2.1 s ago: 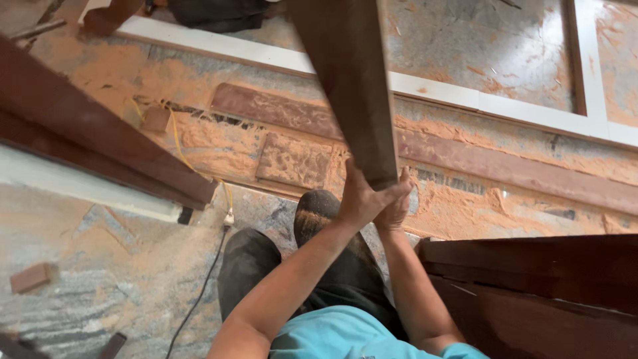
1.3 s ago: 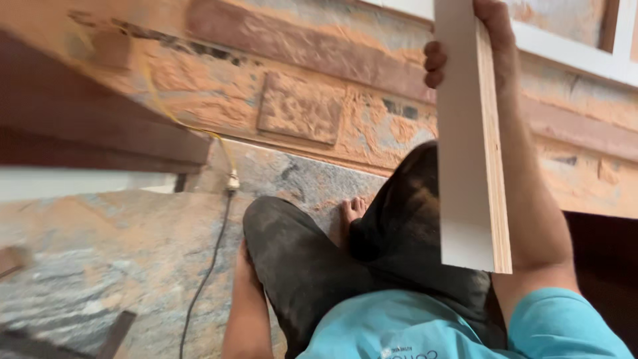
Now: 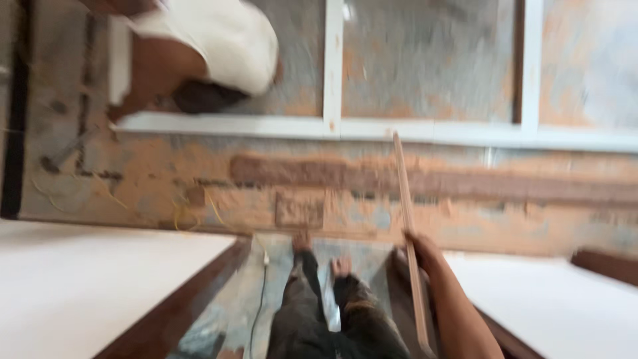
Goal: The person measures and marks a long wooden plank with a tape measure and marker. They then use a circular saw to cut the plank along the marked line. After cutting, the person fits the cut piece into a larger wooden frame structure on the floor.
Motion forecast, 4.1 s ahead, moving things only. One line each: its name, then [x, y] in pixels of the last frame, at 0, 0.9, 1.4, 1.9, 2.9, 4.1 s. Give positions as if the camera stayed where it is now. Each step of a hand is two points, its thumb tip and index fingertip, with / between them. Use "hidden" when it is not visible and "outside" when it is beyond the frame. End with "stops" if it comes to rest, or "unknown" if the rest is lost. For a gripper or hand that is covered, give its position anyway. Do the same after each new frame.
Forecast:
long brown and white plank: [411, 244] [418, 80] outside outside outside outside
left hand: [245, 320]/[236, 324] [244, 149]/[237, 160] outside outside outside outside
right hand: [406, 229]/[405, 238] [435, 113]/[448, 101] outside outside outside outside

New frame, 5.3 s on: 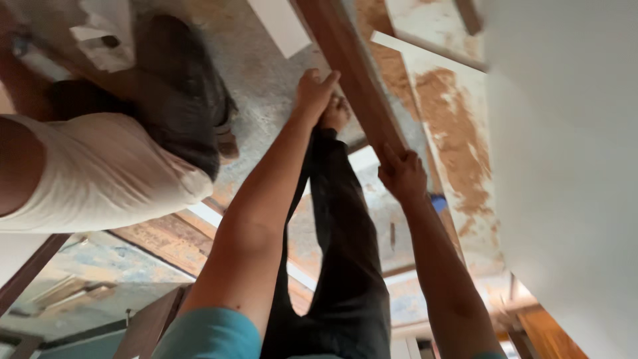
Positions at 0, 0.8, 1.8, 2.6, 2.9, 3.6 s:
long brown and white plank: [359, 90] outside outside outside outside outside
short narrow wood strip: [469, 15] [469, 15] [461, 10] outside outside outside
left hand: [338, 80]/[322, 78] outside outside outside outside outside
right hand: [382, 167]/[385, 143] [321, 30]/[335, 7] outside outside outside outside

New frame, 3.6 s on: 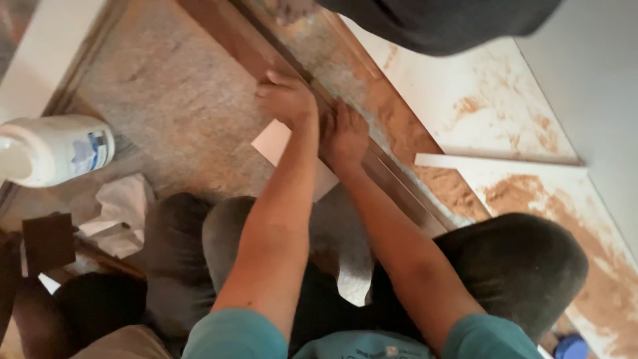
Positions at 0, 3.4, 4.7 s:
short narrow wood strip: [325, 97] [331, 112] [432, 109]
left hand: [271, 71]/[269, 85] [248, 40]/[213, 63] [260, 27]/[224, 59]
right hand: [329, 116]/[339, 98] [335, 168]/[364, 131] [396, 151]/[428, 127]

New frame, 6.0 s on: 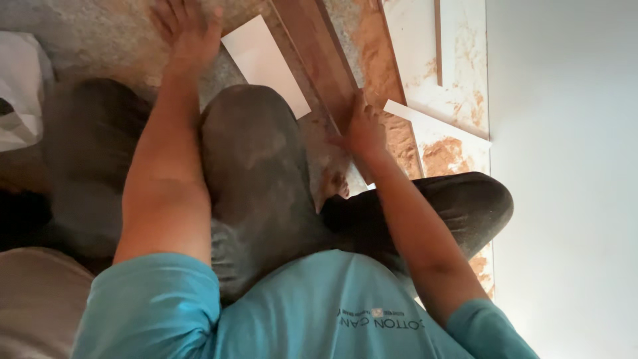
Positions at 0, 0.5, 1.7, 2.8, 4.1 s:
long brown and white plank: [314, 50] [302, 30] [313, 56] hidden hidden
left hand: [221, 14]/outside [229, 28]/outside [239, 88]/[202, 65] unknown
right hand: [332, 138]/[365, 90] [334, 117]/[361, 100] [347, 143]/[364, 122] outside outside

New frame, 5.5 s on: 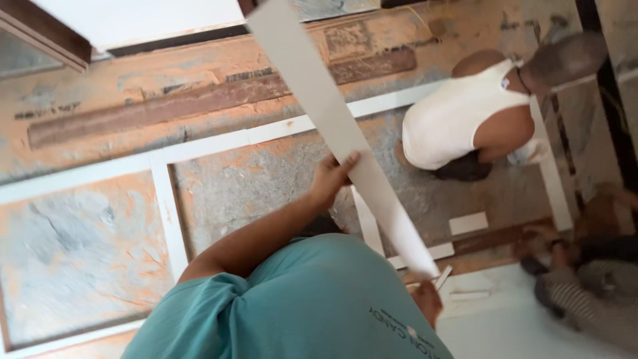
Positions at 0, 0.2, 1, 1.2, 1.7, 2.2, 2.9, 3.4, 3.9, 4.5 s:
long brown and white plank: [344, 140] [355, 138] [347, 90] [326, 72] [319, 1] outside outside outside outside outside
left hand: [353, 157]/[355, 155] [366, 183]/[364, 175] [288, 8]/outside outside outside outside outside outside outside outside
right hand: [421, 260]/[430, 254] [391, 243]/[415, 228] [360, 159]/[366, 153] [360, 135]/[365, 135] [357, 68]/[366, 66] outside outside outside outside outside

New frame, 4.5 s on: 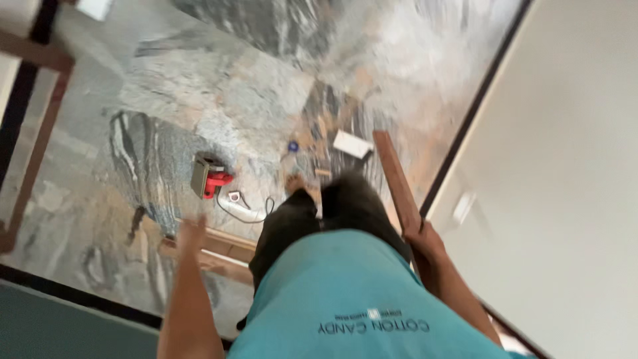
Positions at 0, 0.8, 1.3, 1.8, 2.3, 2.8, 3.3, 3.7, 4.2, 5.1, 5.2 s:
long brown and white plank: [403, 199] [385, 128] [365, 128] [355, 130] stops
round blue tape measure: [293, 147] [293, 147] [293, 147] [298, 149] [304, 151] [267, 152] [282, 180] [325, 203] [346, 229] [412, 309] [412, 309]
white-faced blue tape measure: [235, 196] [235, 196] [235, 196] [235, 196] [235, 196] [235, 196] [235, 196] [235, 196] [244, 207] [277, 275] [282, 303]
red pencil: hidden hidden hidden [316, 158] [310, 164] hidden hidden hidden hidden [396, 321] hidden
left hand: [209, 208]/[198, 215] [331, 18]/[327, 5] [320, 45]/[329, 27] [315, 38]/[331, 19] [315, 42]/[336, 26] [325, 95]/[332, 91] [317, 121]/[326, 119] [325, 120]/[334, 111] [319, 118]/[330, 108] [284, 266]/[280, 263] [287, 299]/[281, 292]
right hand: [404, 232]/[418, 222] [364, 147]/[378, 165] [354, 137]/[368, 141] [340, 141]/[349, 146] [304, 143]/[300, 156] [269, 142]/[261, 152] [280, 168]/[276, 179] [331, 203]/[328, 207] [248, 198]/[238, 210] [276, 274]/[290, 291] [280, 300]/[295, 320]

